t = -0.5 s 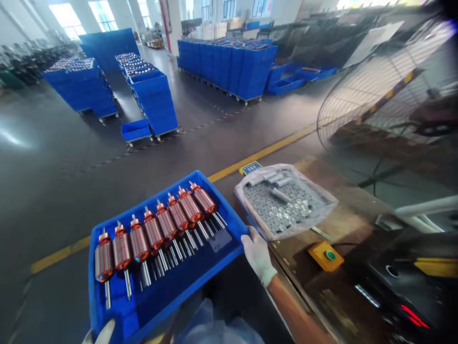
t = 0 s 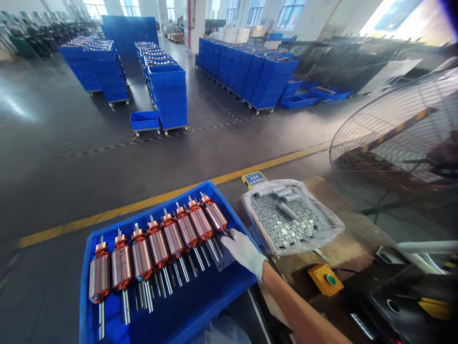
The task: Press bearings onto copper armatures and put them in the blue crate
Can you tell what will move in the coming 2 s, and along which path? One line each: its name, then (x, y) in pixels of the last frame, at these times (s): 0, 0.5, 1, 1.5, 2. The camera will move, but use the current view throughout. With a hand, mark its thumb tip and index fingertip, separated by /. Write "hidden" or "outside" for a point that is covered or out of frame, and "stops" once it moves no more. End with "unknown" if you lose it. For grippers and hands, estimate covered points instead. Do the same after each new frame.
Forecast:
copper armature with steel shaft: (215, 215) (222, 223) outside outside outside
right hand: (224, 239)/(225, 239) (226, 247)/(225, 248) outside outside outside

